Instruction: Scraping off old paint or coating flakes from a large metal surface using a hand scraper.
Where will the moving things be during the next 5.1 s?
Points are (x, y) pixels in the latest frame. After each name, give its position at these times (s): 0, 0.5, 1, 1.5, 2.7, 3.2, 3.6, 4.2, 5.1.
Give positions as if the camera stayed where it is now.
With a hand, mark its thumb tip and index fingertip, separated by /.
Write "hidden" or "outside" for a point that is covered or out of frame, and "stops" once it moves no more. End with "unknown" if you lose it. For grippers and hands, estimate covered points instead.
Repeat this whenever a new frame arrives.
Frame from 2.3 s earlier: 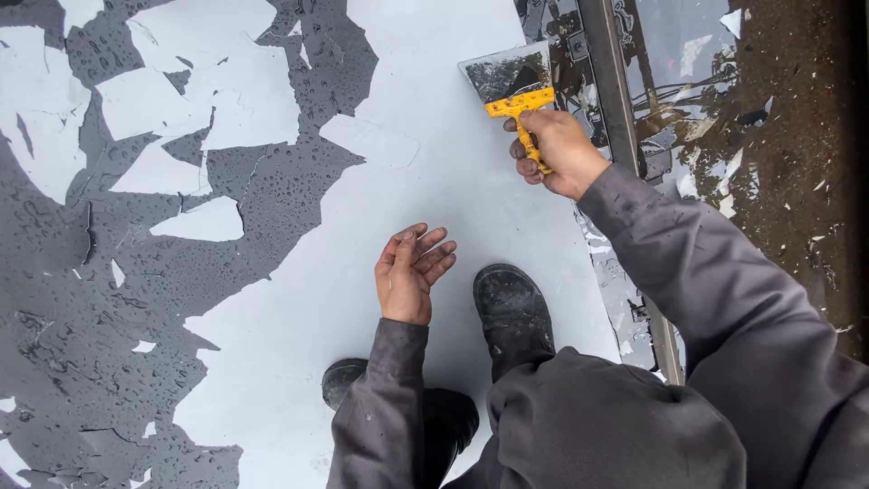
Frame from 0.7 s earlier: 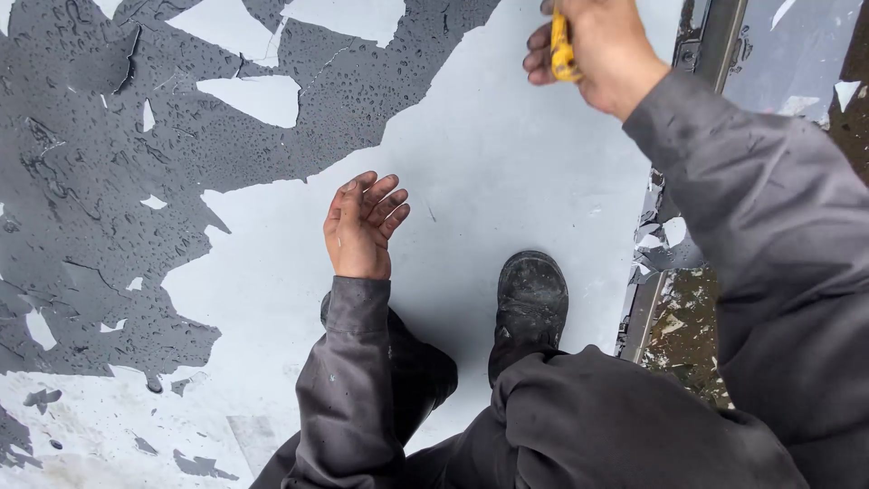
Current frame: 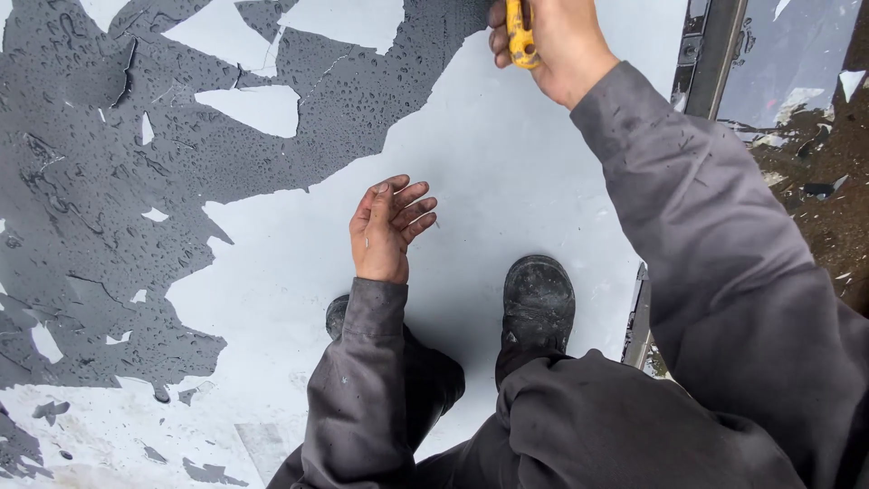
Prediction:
yellow-handled metal scraper: (517, 20) (477, 114) (654, 30) (601, 168) (642, 222) (650, 194) (745, 134) (647, 265) (706, 206)
left hand: (375, 178)/(399, 177) (157, 56)/(189, 33) (236, 213)/(171, 165) (450, 233)/(386, 228) (655, 205)/(628, 215) (666, 159)/(651, 174) (749, 99)/(719, 128) (650, 244)/(627, 253) (640, 323)/(616, 330)
right hand: outside/(506, 17) (482, 140)/(474, 149) (631, 69)/(623, 73) (597, 207)/(576, 218) (637, 232)/(617, 226) (653, 196)/(635, 197) (734, 156)/(711, 153) (654, 284)/(630, 286) (694, 225)/(709, 224)

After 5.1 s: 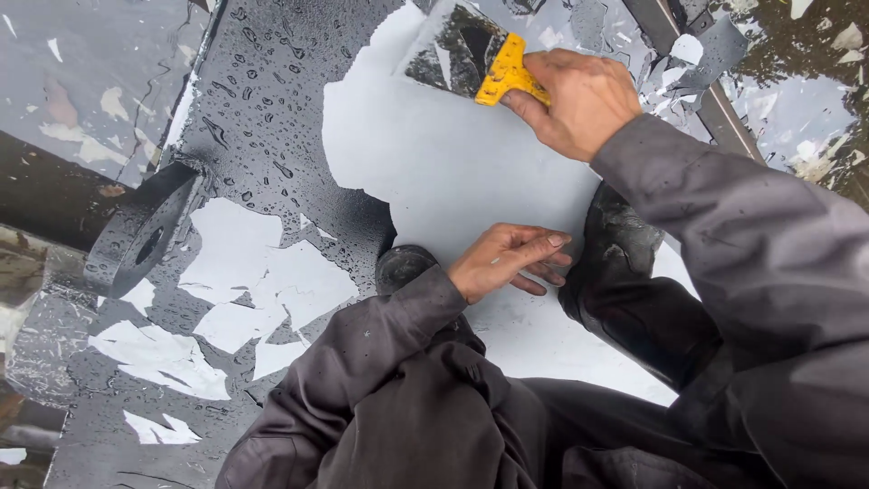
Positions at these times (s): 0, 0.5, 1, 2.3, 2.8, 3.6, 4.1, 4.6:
yellow-handled metal scraper: (501, 69) (441, 54) (385, 104) (330, 117) (182, 36) (301, 77) (384, 115) (231, 150)
left hand: (554, 240)/(567, 239) (450, 174)/(480, 174) (364, 124)/(387, 119) (327, 171)/(347, 159) (289, 213)/(314, 190) (266, 67)/(286, 67) (357, 138)/(392, 134) (222, 177)/(268, 175)
right hand: (508, 102)/(529, 71) (444, 113)/(464, 74) (388, 127)/(381, 127) (340, 137)/(345, 143) (197, 33)/(222, 63) (288, 97)/(293, 108) (379, 145)/(382, 149) (257, 169)/(261, 173)

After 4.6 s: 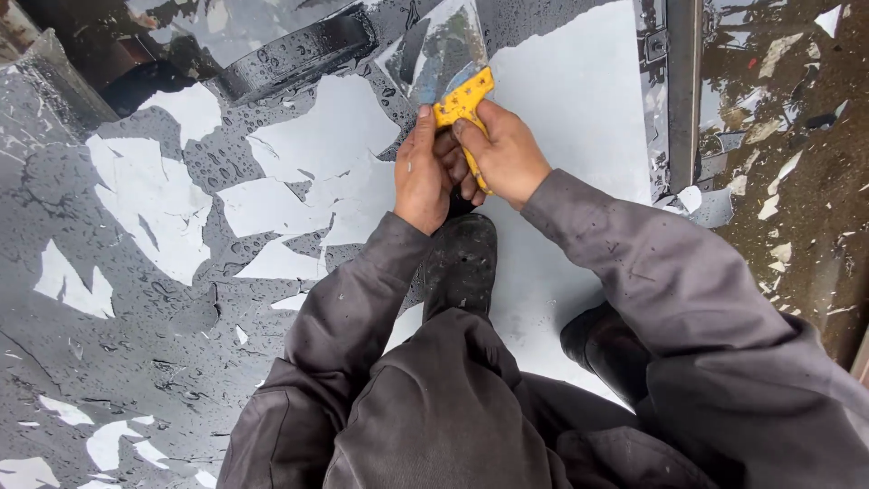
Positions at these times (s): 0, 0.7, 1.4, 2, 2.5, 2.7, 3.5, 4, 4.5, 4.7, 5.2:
yellow-handled metal scraper: (459, 99) (526, 115) (528, 147) (533, 35) (529, 138) (529, 140) (558, 142) (566, 89) (567, 44) (559, 40) outside
large dark paint flake: hidden hidden hidden hidden (508, 83) (510, 84) (530, 85) (549, 33) outside outside outside
left hand: (431, 113)/(460, 136) (493, 112)/(503, 121) (511, 121)/(519, 136) (499, 18)/(509, 47) (501, 93)/(513, 109) (503, 79)/(509, 104) (537, 99)/(540, 122) (541, 51)/(539, 77) (539, 4)/(534, 42) outside/(527, 31) outside
right hand: (474, 127)/(465, 131) (523, 131)/(518, 143) (529, 161)/(516, 170) (523, 70)/(513, 79) (521, 156)/(509, 167) (518, 140)/(506, 153) (554, 149)/(538, 162) (556, 98)/(543, 115) (563, 52)/(549, 73) (555, 50)/(543, 70) (519, 4)/(505, 24)

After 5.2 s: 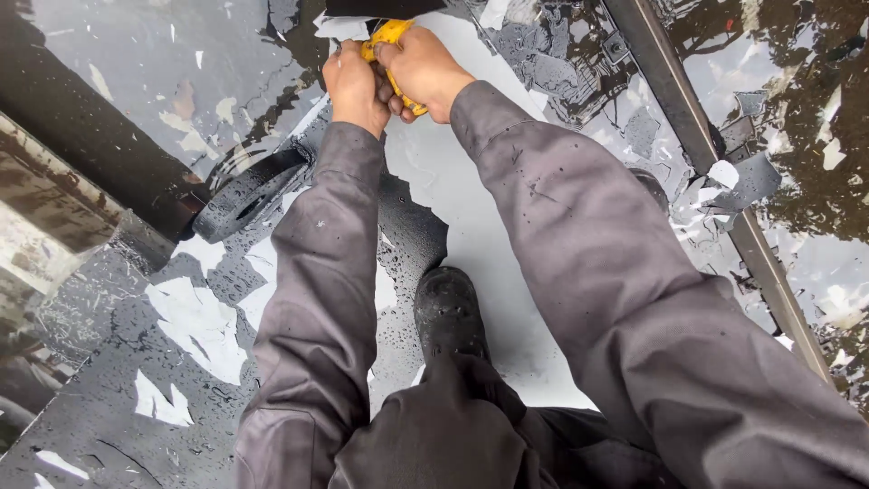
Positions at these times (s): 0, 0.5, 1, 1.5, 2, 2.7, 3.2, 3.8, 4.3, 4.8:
yellow-handled metal scraper: (384, 38) (514, 160) (505, 61) (511, 153) (564, 230) (561, 145) (590, 61) (497, 57) (402, 138) (352, 156)
small black and white paint chip: hidden hidden hidden (452, 98) (483, 148) hidden hidden hidden hidden hidden
left hand: (355, 34)/(369, 40) (485, 129)/(490, 132) (466, 37)/(469, 54) (457, 139)/(464, 144) (501, 150)/(504, 150) (319, 140)/(338, 136) (285, 191)/(322, 188) (333, 217)/(364, 216) (101, 279)/(95, 274) (120, 279)/(143, 280)
right hand: (387, 47)/(384, 67) (516, 166)/(509, 186) (494, 82)/(488, 104) (515, 159)/(509, 185) (574, 244)/(572, 266) (565, 148)/(563, 180) (593, 84)/(590, 51) (505, 86)/(508, 85) (410, 141)/(427, 153) (359, 156)/(392, 161)

